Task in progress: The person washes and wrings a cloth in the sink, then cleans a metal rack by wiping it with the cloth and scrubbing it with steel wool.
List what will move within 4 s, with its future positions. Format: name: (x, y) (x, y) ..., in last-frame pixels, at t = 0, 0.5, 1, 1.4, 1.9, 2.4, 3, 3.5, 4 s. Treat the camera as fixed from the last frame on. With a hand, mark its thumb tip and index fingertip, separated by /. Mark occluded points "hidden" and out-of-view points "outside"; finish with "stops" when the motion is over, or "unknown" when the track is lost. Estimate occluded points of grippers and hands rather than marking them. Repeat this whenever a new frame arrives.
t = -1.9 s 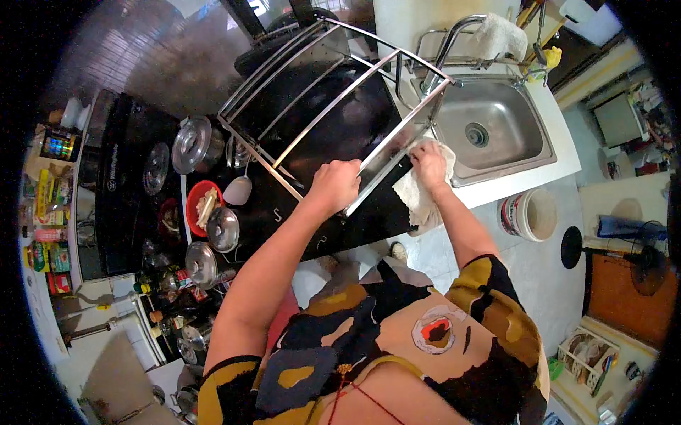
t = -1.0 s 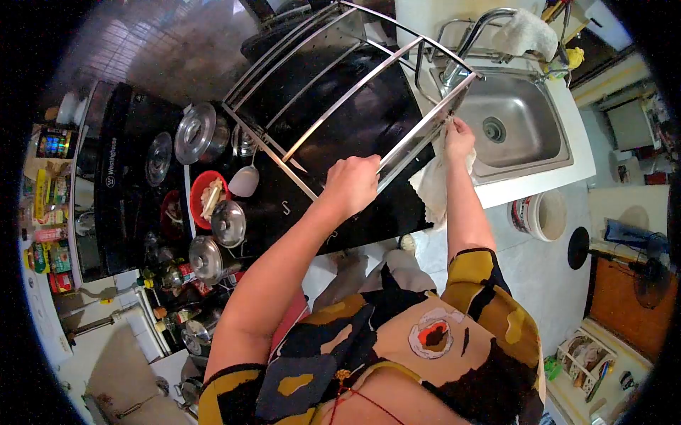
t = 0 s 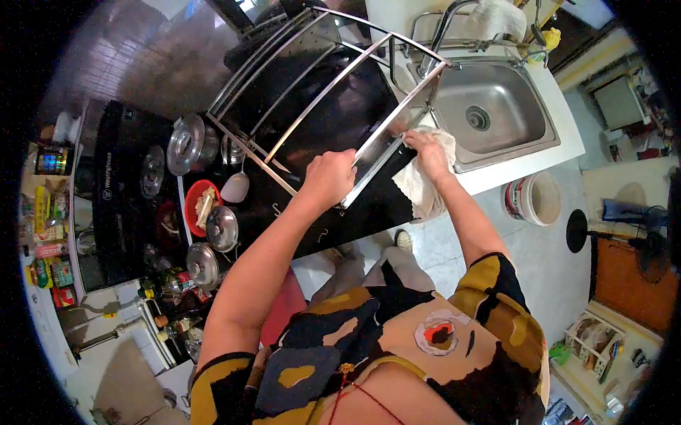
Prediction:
off-white cleaning cloth: (424, 178) (421, 175) (397, 198) (404, 192) (397, 198) (400, 198) (429, 174) (436, 118) (437, 110)
right hand: (418, 150)/(407, 140) (413, 141)/(408, 132) (355, 217)/(345, 206) (368, 202)/(358, 193) (363, 218)/(348, 212) (352, 222)/(343, 213) (462, 116)/(461, 106) (428, 51)/(426, 58) (439, 45)/(430, 46)

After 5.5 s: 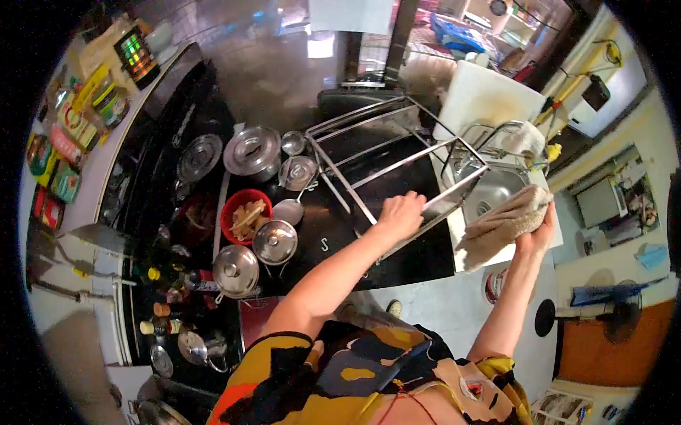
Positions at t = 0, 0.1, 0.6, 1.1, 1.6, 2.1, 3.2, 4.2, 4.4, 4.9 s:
off-white cleaning cloth: (504, 223) (499, 227) (526, 223) (539, 229) (543, 204) (525, 179) (512, 180) (525, 184) (515, 181) (508, 184)
left hand: (421, 218)/(417, 205) (416, 218)/(413, 208) (479, 225)/(481, 205) (519, 218)/(515, 215) (530, 191)/(524, 181) (491, 174)/(479, 162) (493, 175)/(483, 164) (538, 190)/(531, 183) (521, 182)/(515, 177) (488, 200)/(481, 181)
right hand: (549, 203)/(540, 189) (554, 203)/(545, 191) (563, 206)/(558, 195) (575, 211)/(569, 203) (571, 193)/(561, 182) (540, 170)/(534, 162) (527, 169)/(522, 159) (516, 180)/(508, 182) (510, 179)/(500, 180) (527, 164)/(521, 164)

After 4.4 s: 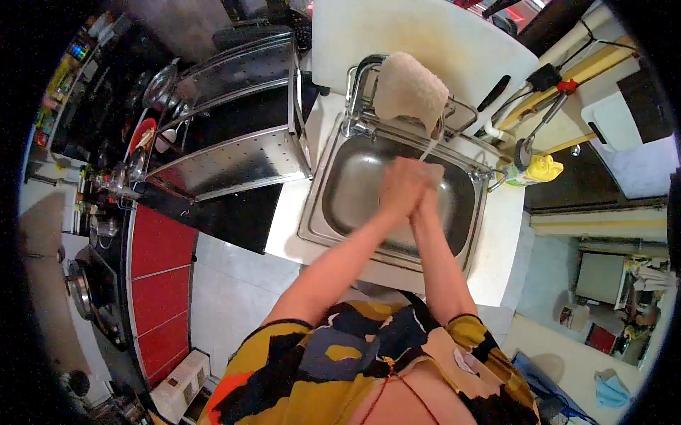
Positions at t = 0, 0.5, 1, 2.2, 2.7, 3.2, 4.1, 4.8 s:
off-white cleaning cloth: (428, 176) (406, 175) (422, 171) (409, 189) (404, 178) (412, 190) (414, 183) (404, 183)
left hand: (425, 179)/(421, 169) (375, 186)/(374, 156) (397, 174)/(402, 153) (439, 220)/(436, 204) (398, 153)/(394, 150) (419, 171)/(410, 164) (404, 164)/(396, 151) (378, 149)/(393, 157)
right hand: (426, 170)/(411, 167) (448, 154)/(438, 150) (442, 162)/(442, 154) (432, 169)/(419, 172) (428, 159)/(413, 159) (428, 169)/(417, 166) (437, 172)/(409, 173) (429, 158)/(411, 156)

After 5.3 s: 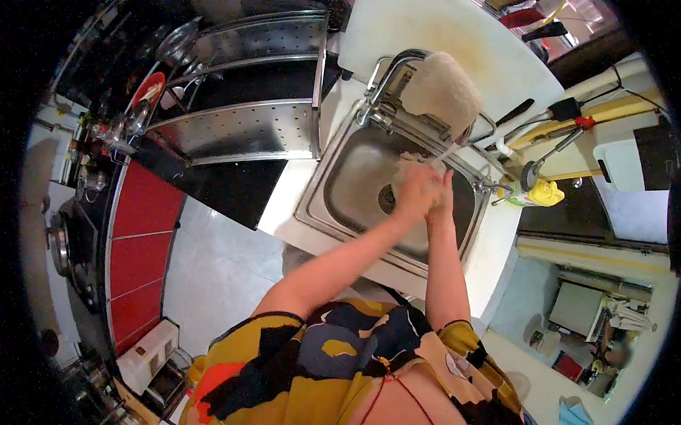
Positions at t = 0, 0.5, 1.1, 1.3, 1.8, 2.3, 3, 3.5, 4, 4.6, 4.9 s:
off-white cleaning cloth: (415, 173) (426, 184) (441, 183) (439, 175) (419, 176) (426, 173) (429, 172) (413, 172) (427, 173) (430, 186) (432, 187)
left hand: (439, 189)/(438, 178) (433, 168)/(427, 160) (448, 210)/(449, 188) (447, 202)/(446, 184) (400, 143)/(411, 159) (443, 199)/(445, 187) (406, 164)/(410, 143) (429, 176)/(433, 154) (448, 192)/(447, 177) (419, 152)/(415, 149) (408, 153)/(402, 142)
right hand: (448, 169)/(426, 165) (430, 169)/(419, 164) (452, 172)/(432, 162) (445, 176)/(430, 166) (444, 168)/(433, 158) (445, 176)/(433, 165) (463, 161)/(446, 156) (448, 174)/(428, 172) (441, 175)/(425, 163) (452, 173)/(441, 166) (453, 180)/(445, 171)

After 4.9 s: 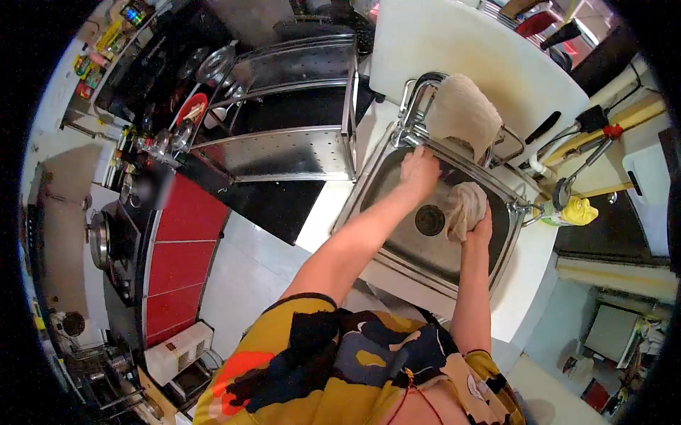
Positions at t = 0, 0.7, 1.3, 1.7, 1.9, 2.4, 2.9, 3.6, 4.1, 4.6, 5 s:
off-white cleaning cloth: (465, 208) (448, 202) (482, 230) (464, 196) (455, 216) (460, 211) (496, 239) (468, 208) (445, 224) (332, 231) (202, 255)
left hand: (439, 174)/(433, 164) (455, 189)/(444, 169) (495, 242)/(488, 218) (471, 195)/(466, 186) (460, 187)/(460, 184) (459, 183)/(464, 181) (506, 247)/(508, 235) (459, 191)/(458, 189) (446, 196)/(451, 200) (311, 238)/(322, 207) (183, 262)/(189, 245)
right hand: (485, 201)/(477, 192) (474, 193)/(457, 184) (487, 205)/(473, 194) (455, 200)/(454, 197) (468, 197)/(463, 200) (472, 192)/(465, 184) (511, 208)/(489, 201) (473, 193)/(465, 193) (452, 207)/(451, 205) (349, 213)/(326, 193) (193, 217)/(199, 212)

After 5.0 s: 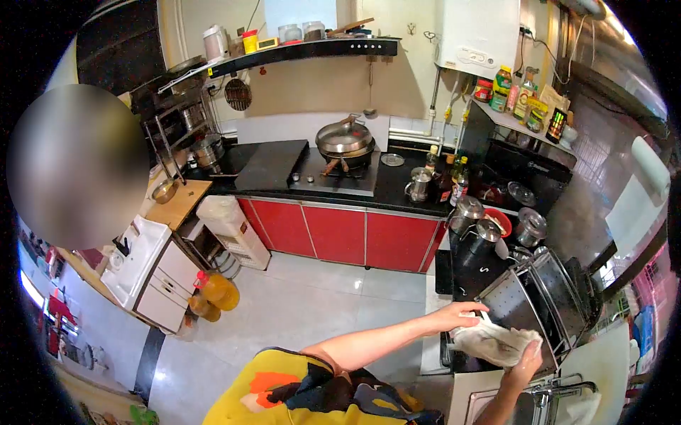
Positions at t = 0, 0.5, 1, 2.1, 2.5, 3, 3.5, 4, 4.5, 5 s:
off-white cleaning cloth: (494, 342) (526, 327) (553, 340) (522, 343) (519, 314) (530, 346) (533, 361) (506, 300) (537, 352) (518, 329)
left hand: (479, 324)/(484, 320) (481, 309)/(483, 306) (525, 346)/(530, 349) (511, 307)/(526, 299) (528, 281)/(538, 267) (536, 342)/(537, 331) (542, 355)/(543, 348) (510, 274)/(519, 266) (540, 345)/(549, 339) (524, 303)/(533, 302)
right hand: (537, 339)/(526, 332) (574, 314)/(565, 296) (608, 336)/(599, 316) (560, 360)/(560, 367) (568, 360)/(568, 366) (555, 369)/(549, 368) (555, 372)/(549, 371) (554, 366)/(547, 368) stops

